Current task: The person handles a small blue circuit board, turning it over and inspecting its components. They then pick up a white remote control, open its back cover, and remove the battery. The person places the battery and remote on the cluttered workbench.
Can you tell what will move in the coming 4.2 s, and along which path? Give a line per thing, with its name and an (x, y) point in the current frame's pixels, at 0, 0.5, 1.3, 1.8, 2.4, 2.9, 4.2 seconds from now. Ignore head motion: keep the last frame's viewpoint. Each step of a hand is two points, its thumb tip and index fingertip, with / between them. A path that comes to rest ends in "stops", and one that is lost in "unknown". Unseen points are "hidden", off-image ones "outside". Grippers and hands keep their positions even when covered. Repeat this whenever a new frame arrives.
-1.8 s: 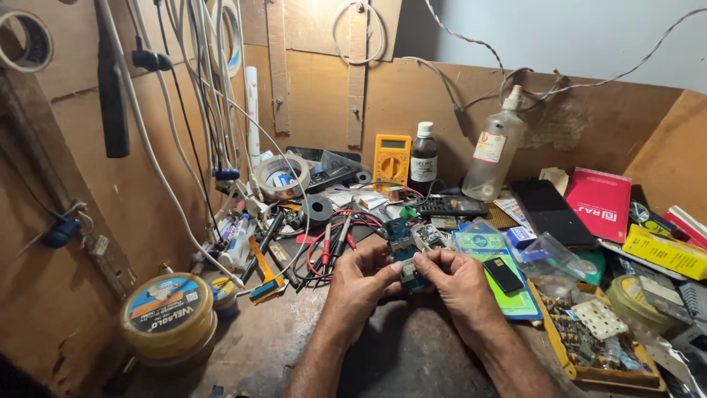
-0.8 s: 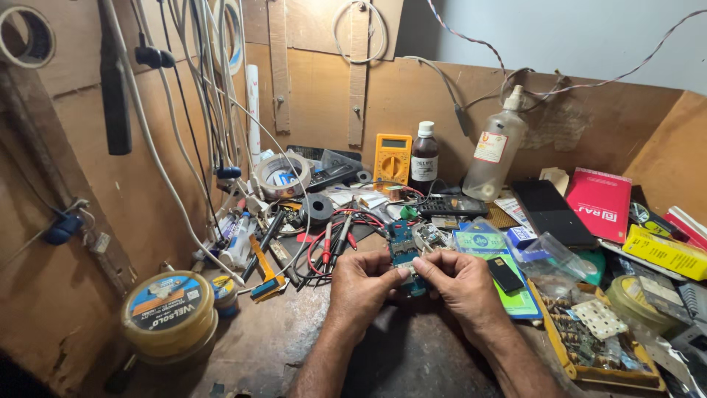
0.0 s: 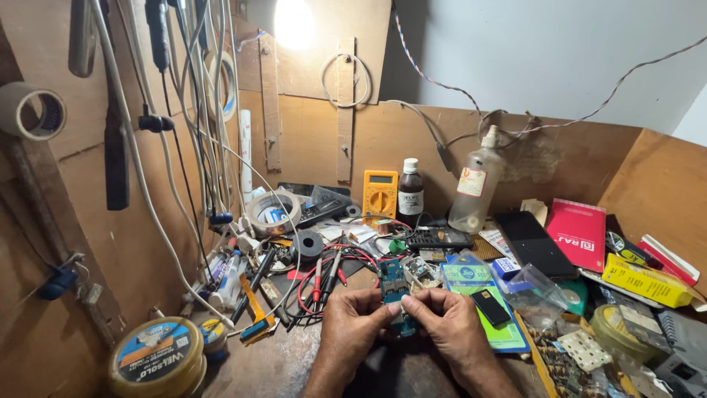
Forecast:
blue circuit board: (397, 297) (398, 300) (401, 299) (400, 297) (395, 299) (440, 303) (463, 285)
left hand: (398, 306)/(397, 301) (397, 306)/(399, 304) (394, 304)/(392, 299) (396, 304)/(396, 304) (376, 294)/(384, 309) (370, 286)/(390, 299) (363, 281)/(358, 267)
right hand: (406, 300)/(402, 307) (406, 305)/(404, 311) (411, 302)/(407, 304) (412, 302)/(406, 304) (389, 324)/(402, 293) (422, 303)/(445, 296) (446, 290)/(472, 294)

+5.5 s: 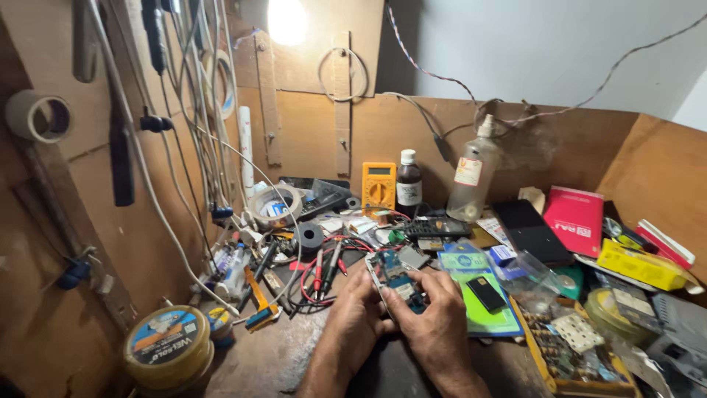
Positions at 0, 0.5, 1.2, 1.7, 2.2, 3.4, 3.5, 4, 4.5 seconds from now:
blue circuit board: (398, 280) (393, 280) (384, 284) (378, 280) (377, 285) (407, 303) (411, 306) (410, 289) (406, 290)
white phone front housing: (376, 276) (388, 280) (383, 285) (377, 281) (376, 287) (406, 305) (410, 308) (410, 287) (407, 287)
left hand: (370, 265)/(390, 265) (375, 280)/(384, 257) (384, 281)/(388, 267) (380, 285)/(358, 253) (351, 267)/(358, 253) (411, 304)/(404, 256) (420, 306)/(413, 258) (394, 284)/(390, 274) (394, 283)/(391, 270)
right hand: (387, 292)/(410, 274) (382, 293)/(405, 274) (412, 283)/(409, 281) (391, 307)/(389, 281) (395, 308)/(392, 286) (419, 277)/(407, 276) (419, 280)/(412, 276) (429, 281)/(431, 271) (415, 281)/(424, 268)

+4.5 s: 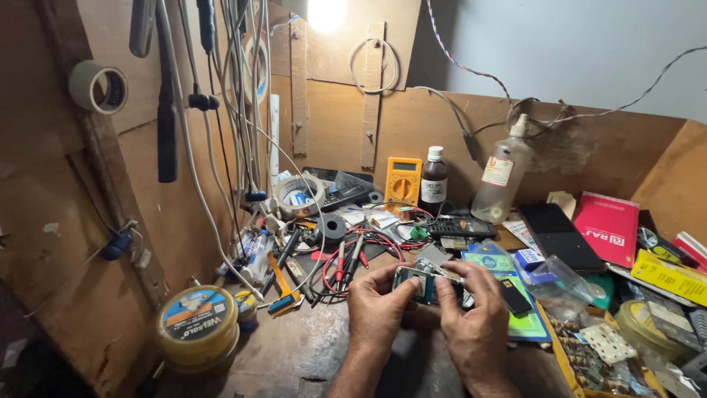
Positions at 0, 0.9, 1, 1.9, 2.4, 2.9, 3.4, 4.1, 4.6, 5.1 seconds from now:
blue circuit board: (429, 287) (406, 287) (406, 289) (408, 287) (403, 285) (415, 294) (425, 296) (402, 290) (404, 287) (405, 267)
white phone front housing: (430, 285) (403, 285) (402, 287) (405, 285) (400, 284) (413, 294) (424, 297) (400, 290) (402, 287) (406, 269)
left hand: (415, 280)/(413, 267) (412, 289)/(404, 278) (413, 290)/(404, 276) (415, 287)/(404, 278) (417, 279)/(404, 277) (415, 285)/(405, 279) (415, 284)/(406, 277) (416, 283)/(404, 281) (414, 285)/(405, 278) (402, 272)/(385, 260)
right hand: (439, 279)/(449, 267) (411, 280)/(403, 269) (411, 283)/(404, 272) (420, 282)/(400, 267) (409, 277)/(413, 272) (408, 274)/(409, 275) (416, 264)/(411, 267) (403, 276)/(409, 278) (405, 275)/(407, 277) (459, 269)/(468, 266)

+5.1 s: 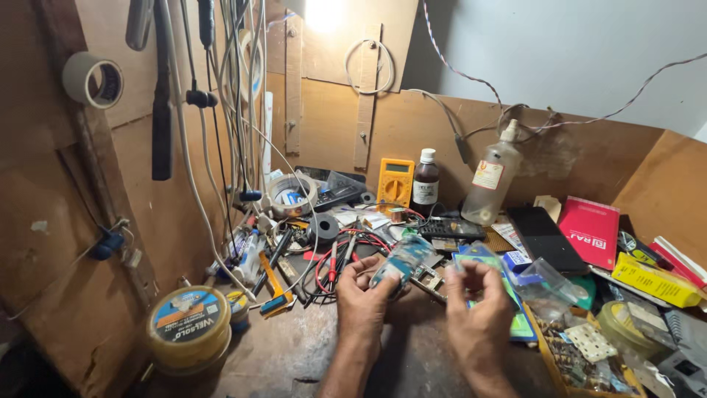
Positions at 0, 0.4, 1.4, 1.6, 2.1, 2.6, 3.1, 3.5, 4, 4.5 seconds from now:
blue circuit board: (399, 265) (399, 272) (387, 273) (387, 274) (385, 274) (384, 276) (385, 277) (386, 276) (392, 276) (393, 279)
white phone front housing: (399, 268) (399, 274) (386, 274) (386, 275) (384, 275) (383, 277) (384, 278) (385, 277) (392, 278) (393, 281)
left hand: (395, 271)/(378, 258) (401, 278)/(395, 268) (392, 278)/(381, 262) (391, 279)/(382, 262) (390, 278)/(383, 261) (387, 276)/(383, 263) (387, 276)/(381, 266) (388, 276)/(385, 266) (395, 276)/(384, 263) (397, 280)/(380, 253)
right hand: (453, 268)/(461, 265) (411, 275)/(413, 270) (406, 314)/(404, 300) (404, 315)/(402, 300) (403, 321)/(399, 303) (406, 318)/(402, 298) (407, 320)/(399, 305) (404, 320)/(397, 305) (454, 278)/(460, 269) (429, 295)/(443, 268)

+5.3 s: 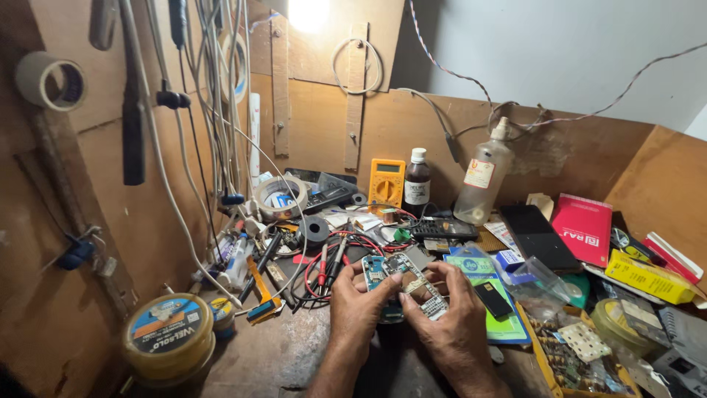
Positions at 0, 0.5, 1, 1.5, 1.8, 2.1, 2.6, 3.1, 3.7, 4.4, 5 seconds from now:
white phone front housing: (381, 290) (383, 289) (384, 290) (388, 295) (388, 291) (390, 291) hidden hidden hidden hidden (412, 271)
grey-white phone back housing: (416, 285) (417, 284) (438, 274) (431, 283) (437, 272) (412, 267) (391, 282) (393, 285) (392, 286) (393, 286) (412, 280)
left hand: (398, 275)/(373, 261) (398, 275)/(379, 261) (388, 278)/(384, 260) (392, 279)/(393, 267) (366, 264)/(383, 269) (381, 280)/(380, 259) (377, 280)/(382, 259) (373, 271)/(380, 260) (380, 262)/(379, 257) (376, 263)/(377, 251) (384, 262)/(395, 251)
right hand: (404, 296)/(433, 263) (421, 287)/(412, 288) (460, 272)/(436, 275) (453, 276)/(439, 278) (462, 276)/(447, 263) (421, 277)/(415, 257) (390, 304)/(397, 273) (387, 308)/(403, 268) (387, 306)/(403, 274) (408, 296)/(407, 293) (420, 285)/(427, 274)

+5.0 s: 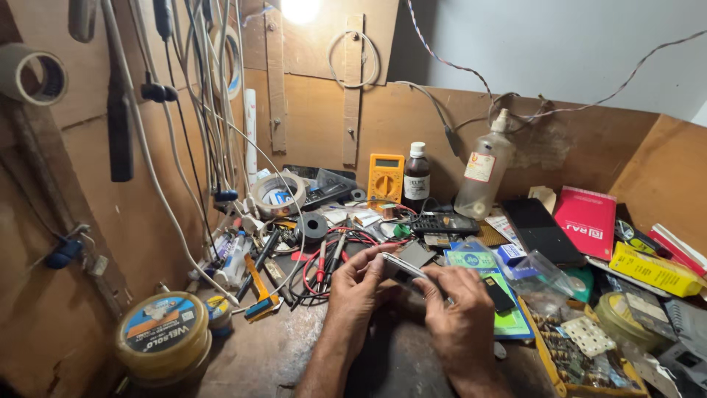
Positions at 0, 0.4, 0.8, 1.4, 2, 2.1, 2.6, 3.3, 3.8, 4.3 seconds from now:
white phone front housing: (411, 266) (409, 275) (407, 274) (399, 263) (401, 265) (401, 265) (402, 267) (406, 283) hidden hidden
grey-white phone back housing: (410, 275) (410, 283) (409, 284) (400, 276) (400, 275) (400, 275) (402, 280) (411, 290) stops
left hand: (382, 257)/(393, 247) (391, 264)/(396, 259) (398, 274)/(400, 264) (375, 263)/(377, 258) (381, 265)/(379, 254) (379, 265)/(378, 254) (384, 272)/(386, 261) (405, 294)/(407, 278) (399, 282)/(393, 270) (402, 278)/(383, 253)
right hand: (419, 281)/(426, 269) (411, 285)/(420, 272) (413, 283)/(419, 276) (416, 286)/(418, 265) (416, 286)/(420, 253) (422, 278)/(420, 253) (423, 281)/(422, 271) (414, 292)/(416, 287) (416, 282)/(416, 280) (420, 278)/(415, 276)

